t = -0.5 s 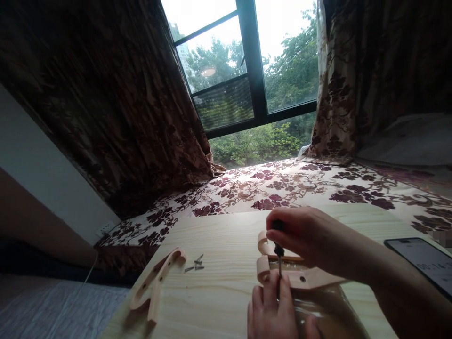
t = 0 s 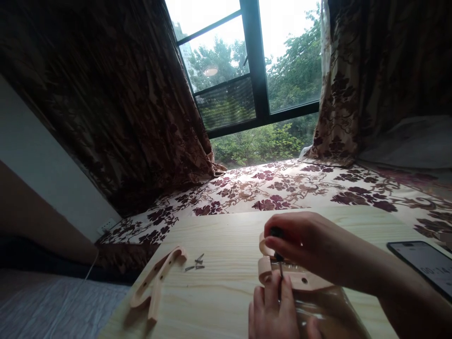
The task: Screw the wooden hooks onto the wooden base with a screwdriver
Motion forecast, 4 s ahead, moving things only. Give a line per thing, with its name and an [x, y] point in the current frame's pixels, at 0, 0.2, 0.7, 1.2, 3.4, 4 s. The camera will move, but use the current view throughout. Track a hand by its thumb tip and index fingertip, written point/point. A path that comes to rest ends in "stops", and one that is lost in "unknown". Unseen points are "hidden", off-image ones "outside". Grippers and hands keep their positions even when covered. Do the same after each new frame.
right hand: [267, 242]/[273, 252] [262, 233]/[275, 245] [268, 228]/[278, 236] [265, 233]/[277, 241] [271, 234]/[276, 241] [267, 234]/[275, 244]

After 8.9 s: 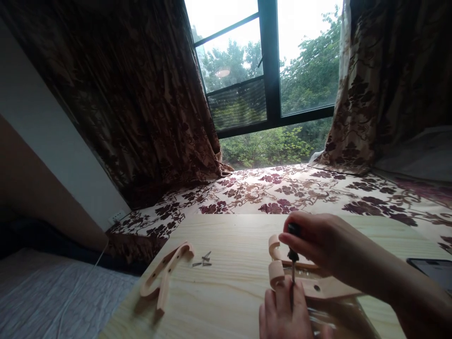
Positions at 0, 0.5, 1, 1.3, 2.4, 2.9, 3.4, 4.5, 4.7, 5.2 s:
wooden base with attached hooks: hidden hidden [332, 312] [332, 311] hidden hidden [332, 310] [335, 319] [335, 319] [336, 322]
right hand: [282, 238]/[292, 248] [284, 235]/[294, 245] [285, 237]/[294, 248] [290, 243]/[296, 253] [283, 239]/[289, 249] [282, 239]/[288, 250] [283, 242]/[289, 252] [278, 232]/[295, 241] [278, 238]/[292, 244] [284, 242]/[289, 242]

